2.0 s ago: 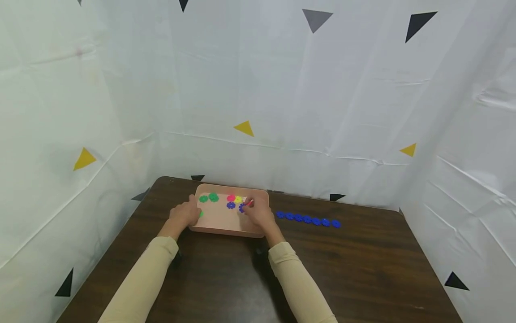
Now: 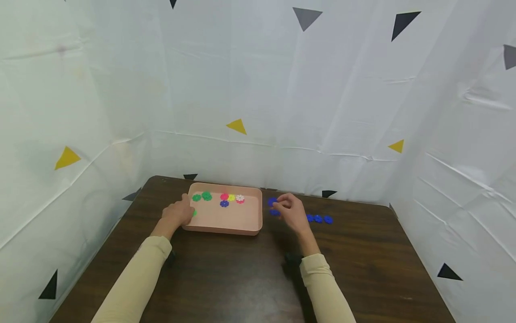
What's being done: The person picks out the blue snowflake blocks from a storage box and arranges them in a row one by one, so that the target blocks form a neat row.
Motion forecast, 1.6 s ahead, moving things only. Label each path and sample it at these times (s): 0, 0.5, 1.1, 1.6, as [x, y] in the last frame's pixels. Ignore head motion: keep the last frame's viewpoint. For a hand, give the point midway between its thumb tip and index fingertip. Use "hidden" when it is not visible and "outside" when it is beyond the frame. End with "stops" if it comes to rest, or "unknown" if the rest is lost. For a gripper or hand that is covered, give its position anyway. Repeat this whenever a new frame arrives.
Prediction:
blue snowflake block: [272, 202] [289, 204] [306, 206] [320, 207]
right hand: [276, 201] [292, 202] [309, 205] [322, 206]

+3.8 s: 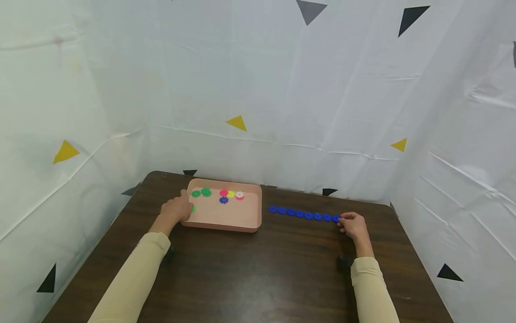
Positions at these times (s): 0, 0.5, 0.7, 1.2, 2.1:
right hand: [339, 216] [339, 215] [339, 214] [324, 204] [278, 191]

